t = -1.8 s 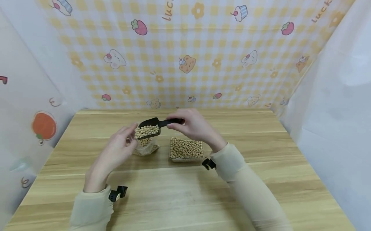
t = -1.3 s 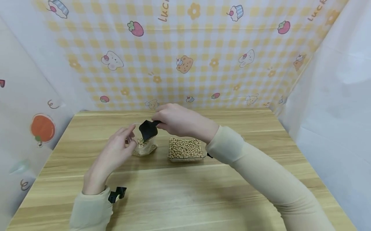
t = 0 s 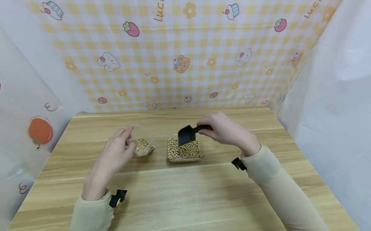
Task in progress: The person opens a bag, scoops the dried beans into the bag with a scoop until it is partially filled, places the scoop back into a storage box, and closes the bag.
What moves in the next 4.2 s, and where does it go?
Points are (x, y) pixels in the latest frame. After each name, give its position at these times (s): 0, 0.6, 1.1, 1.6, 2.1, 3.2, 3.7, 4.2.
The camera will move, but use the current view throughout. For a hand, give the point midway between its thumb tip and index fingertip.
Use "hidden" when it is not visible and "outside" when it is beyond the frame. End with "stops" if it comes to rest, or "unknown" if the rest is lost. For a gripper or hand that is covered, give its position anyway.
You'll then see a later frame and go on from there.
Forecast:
black plastic scoop: (190, 133) (199, 142) (195, 145) (193, 145) (193, 144) (184, 128) (156, 126) (149, 127)
right hand: (197, 133) (204, 143) (201, 146) (199, 146) (200, 145) (195, 128) (169, 124) (155, 126)

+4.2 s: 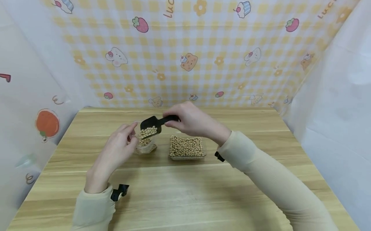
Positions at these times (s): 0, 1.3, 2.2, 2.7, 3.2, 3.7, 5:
black plastic scoop: (155, 124) (177, 126) (200, 143) (196, 143) (195, 142) (194, 142) (154, 128)
right hand: (161, 124) (185, 127) (207, 145) (202, 144) (203, 143) (203, 144) (162, 128)

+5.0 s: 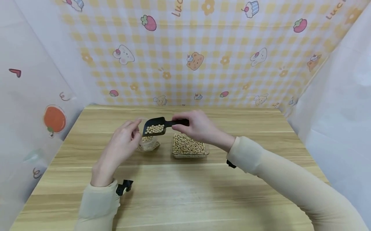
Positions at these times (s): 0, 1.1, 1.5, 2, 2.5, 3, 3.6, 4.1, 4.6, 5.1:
black plastic scoop: (161, 126) (163, 123) (192, 130) (207, 140) (200, 144) (196, 143) (192, 142) (191, 141) (194, 133) (186, 128)
right hand: (169, 126) (167, 120) (199, 126) (214, 138) (206, 142) (202, 145) (197, 143) (198, 142) (204, 135) (198, 131)

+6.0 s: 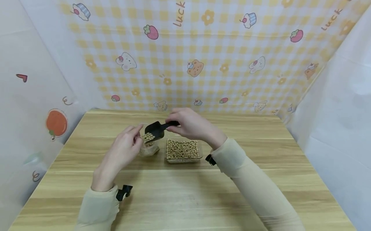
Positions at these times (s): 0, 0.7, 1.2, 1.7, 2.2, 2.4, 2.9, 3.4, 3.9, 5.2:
black plastic scoop: (158, 130) (156, 128) (173, 122) (193, 137) (190, 146) (190, 148) (186, 148) stops
clear zip bag: (150, 144) (150, 143) (149, 140) (149, 140) (149, 141) (149, 141) (148, 140) (146, 142) (142, 147) (144, 149)
left hand: (137, 130) (137, 130) (137, 130) (137, 130) (137, 131) (137, 131) (137, 130) (138, 140) (123, 145) (120, 138)
right hand: (163, 129) (158, 126) (181, 120) (200, 137) (197, 147) (197, 146) (168, 138) (155, 141) stops

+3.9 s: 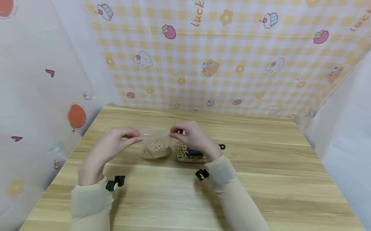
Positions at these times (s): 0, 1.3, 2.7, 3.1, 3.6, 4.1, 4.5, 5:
left hand: (138, 141) (136, 134) (137, 134) (138, 135) (149, 136) (155, 137) (156, 138) (153, 138)
right hand: (168, 137) (167, 139) (172, 138) (171, 136) (161, 136) (158, 137) (157, 139) (161, 139)

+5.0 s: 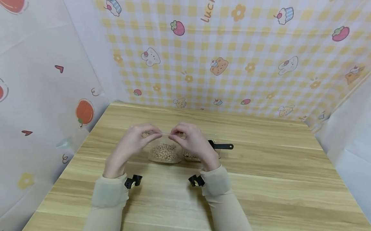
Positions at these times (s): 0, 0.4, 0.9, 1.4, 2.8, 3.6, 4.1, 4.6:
left hand: (159, 136) (158, 136) (157, 136) (153, 135) (148, 135) (166, 136) (155, 134) (147, 131)
right hand: (167, 138) (166, 138) (168, 138) (171, 139) (179, 140) (167, 138) (173, 137) (179, 137)

